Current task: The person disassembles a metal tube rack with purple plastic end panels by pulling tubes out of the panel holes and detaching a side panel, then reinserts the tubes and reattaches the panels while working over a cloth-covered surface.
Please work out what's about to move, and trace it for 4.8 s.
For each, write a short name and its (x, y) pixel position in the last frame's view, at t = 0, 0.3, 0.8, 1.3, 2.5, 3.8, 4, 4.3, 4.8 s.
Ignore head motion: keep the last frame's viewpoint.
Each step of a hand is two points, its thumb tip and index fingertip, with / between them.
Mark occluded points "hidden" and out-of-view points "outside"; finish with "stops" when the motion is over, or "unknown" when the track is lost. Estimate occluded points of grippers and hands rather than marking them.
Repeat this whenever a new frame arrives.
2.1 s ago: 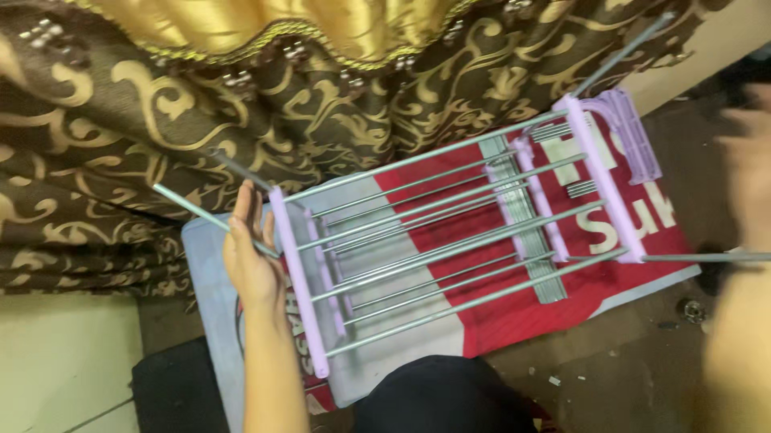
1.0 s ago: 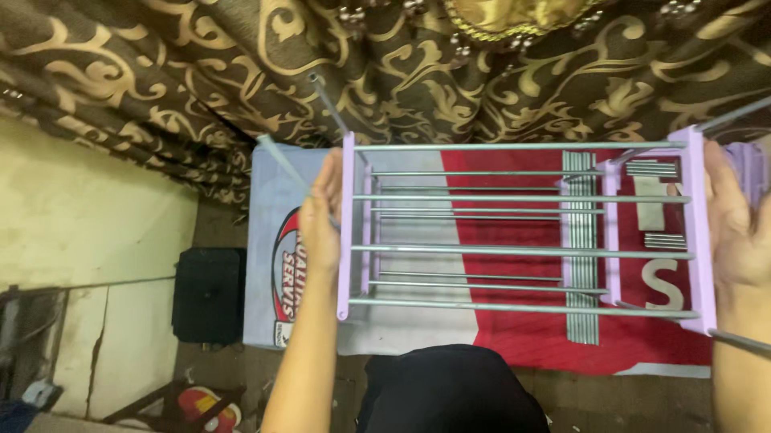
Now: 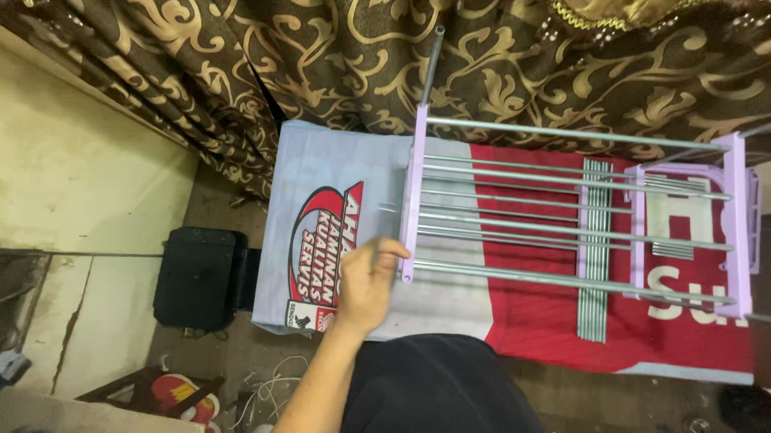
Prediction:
metal tube rack with purple panels: (560, 216) (540, 223) (521, 217) (533, 220) (528, 211) (544, 205) (538, 205) (541, 205) (546, 205)
grey metal tube: (381, 238) (427, 292) (415, 281) (383, 289) (381, 281) (377, 287) (386, 283) (385, 284) (396, 288)
left hand: (394, 248)/(404, 253) (433, 300)/(420, 283) (401, 291)/(390, 261) (380, 264)/(407, 275) (398, 267)/(414, 280) (416, 278)/(412, 264) (411, 278)/(403, 266) (406, 278)/(404, 263) (406, 269)/(397, 255)
right hand: (653, 316)/(708, 236) (427, 303)/(429, 279) (423, 278)/(424, 275) (385, 295)/(383, 286) (423, 271)/(427, 303) (406, 289)/(422, 306) (412, 283)/(427, 301) (411, 281)/(423, 295) (440, 267)/(436, 301)

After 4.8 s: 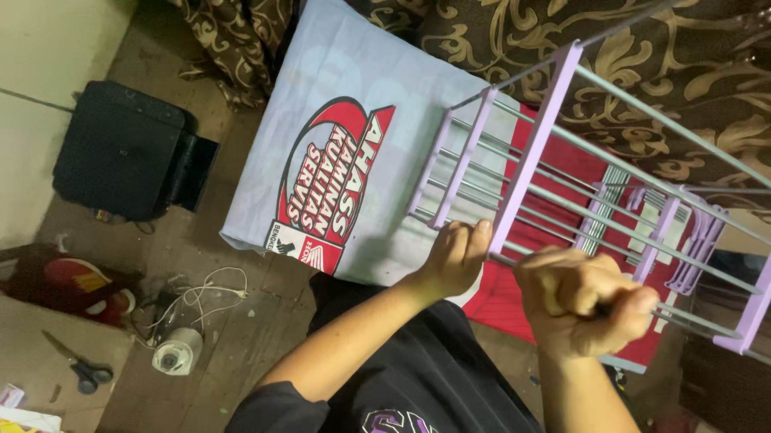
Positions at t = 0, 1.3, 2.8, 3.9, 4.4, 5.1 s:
metal tube rack with purple panels: (620, 204) (623, 214) (572, 203) stops
grey metal tube: (554, 286) (567, 302) stops
purple plastic side panel: hidden hidden hidden outside (765, 262) (761, 308)
left hand: (482, 239)/(488, 224) (495, 269)/(491, 237) (720, 400)/(747, 363) (749, 347)/(750, 325) (737, 344)/(736, 329) (767, 334)/(758, 314)
right hand: (663, 289)/(590, 310) (665, 358)/(597, 267) (753, 389)/(764, 386) (763, 280)/outside (751, 275)/(753, 283) (757, 340)/(756, 344)

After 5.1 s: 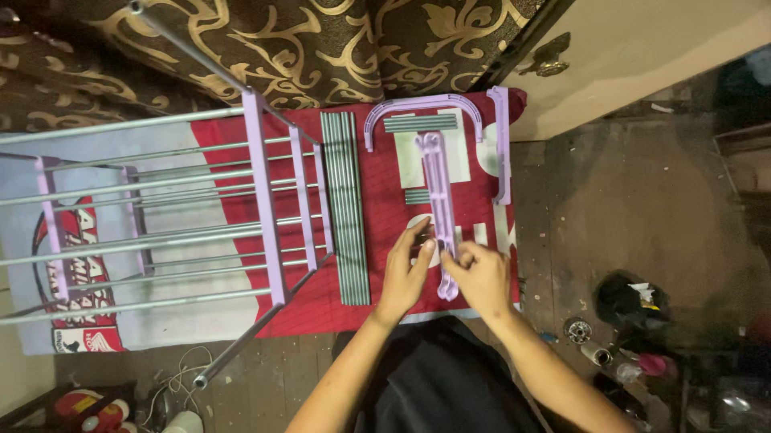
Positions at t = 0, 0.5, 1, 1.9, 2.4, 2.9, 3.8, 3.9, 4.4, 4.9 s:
purple plastic side panel: (438, 210) (389, 273) (274, 363) (227, 353) (166, 385) (15, 360) outside outside outside (106, 302)
purple plastic side panel: (434, 216) (382, 272) (268, 359) (221, 317) (211, 330) stops
left hand: (431, 245)/(426, 222) (385, 296)/(384, 276) (266, 374)/(276, 359) (205, 334)/(206, 323) outside/(162, 406) (48, 417)/(74, 375) outside outside outside outside
right hand: (446, 253)/(457, 257) (378, 319)/(396, 319) (284, 350)/(282, 346) (225, 348)/(236, 345) (139, 399)/(162, 395) outside outside outside (153, 370)/(145, 326) outside

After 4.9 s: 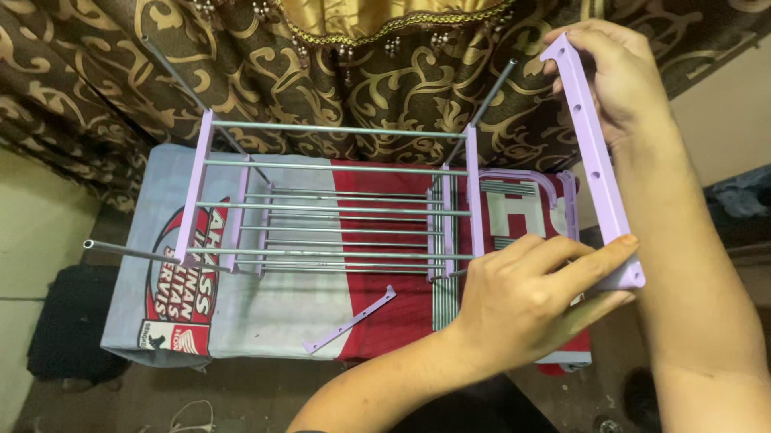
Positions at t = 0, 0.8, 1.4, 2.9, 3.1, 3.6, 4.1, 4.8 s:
metal tube rack with purple panels: (340, 204) (340, 204) (340, 204) (324, 207) (325, 206) (325, 205) (323, 199) (344, 193)
purple plastic side panel: (595, 162) (552, 135) (545, 145) (520, 149) (519, 151) (521, 149) (531, 142) (512, 146)
left hand: (621, 299)/(621, 247) (580, 238)/(566, 198) (560, 256)/(549, 219) (525, 268)/(518, 236) (522, 270)/(520, 240) (527, 266)/(520, 231) (528, 261)/(539, 217) (505, 260)/(492, 228)
right hand: (575, 30)/(551, 39) (529, 37)/(514, 45) (526, 41)/(516, 48) (543, 237)/(548, 198) (543, 238)/(548, 198) (542, 241)/(548, 204) (543, 265)/(542, 240) (533, 267)/(549, 247)

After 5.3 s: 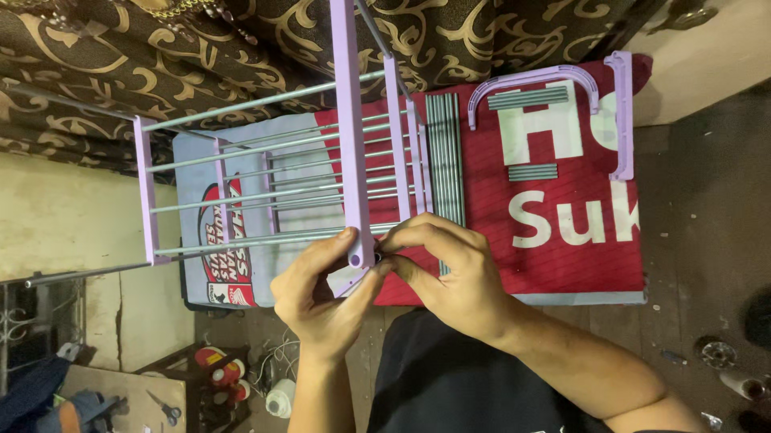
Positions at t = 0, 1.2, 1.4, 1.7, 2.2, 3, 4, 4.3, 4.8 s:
metal tube rack with purple panels: (283, 168) (272, 179) (266, 177) (258, 180) (238, 189) (182, 190) (166, 178) (173, 179) (177, 179)
purple plastic side panel: (351, 120) (369, 124) (371, 116) (372, 113) (357, 112) (339, 111) (341, 108) (349, 111) (356, 113)
left hand: (385, 262)/(347, 230) (396, 248)/(371, 238) (402, 252)/(370, 239) (408, 249)/(379, 245) (400, 249)/(367, 244) outside outside outside outside
right hand: (388, 264)/(392, 245) (423, 243)/(407, 204) (384, 257)/(379, 200) (383, 253)/(371, 200) (367, 256)/(377, 164) (339, 243)/(350, 198) (356, 254)/(371, 211) stops

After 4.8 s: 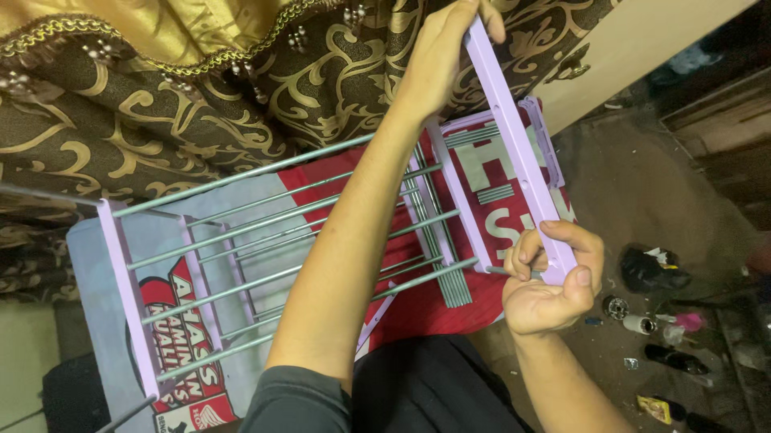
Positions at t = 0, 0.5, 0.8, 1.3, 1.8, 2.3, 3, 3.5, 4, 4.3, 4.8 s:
metal tube rack with purple panels: (295, 253) (297, 250) (301, 253) (301, 257) (299, 265) (303, 259) (314, 261) (344, 240) (360, 195) (357, 200) (382, 191)
purple plastic side panel: (518, 147) (515, 147) (512, 151) (513, 153) (510, 153) (505, 152) (498, 152) (482, 158) (482, 172) (484, 174) (494, 168)
left hand: outside/(496, 36) (467, 6)/(485, 36) (472, 7)/(479, 42) (467, 6)/(478, 43) (477, 27)/(468, 50) (471, 22)/(468, 36) (537, 287)/(537, 262) (537, 299)/(529, 275) (567, 297)/(551, 270) (573, 292)/(557, 264) (586, 283)/(584, 248)
right hand: (587, 270)/(550, 235) (585, 271)/(548, 234) (582, 269)/(544, 231) (582, 273)/(541, 232) (576, 305)/(553, 234) (551, 292)/(554, 263) (518, 291)/(489, 270) (505, 300)/(485, 285) (513, 322)/(491, 308) (514, 325)/(505, 313) (503, 315)/(479, 293)

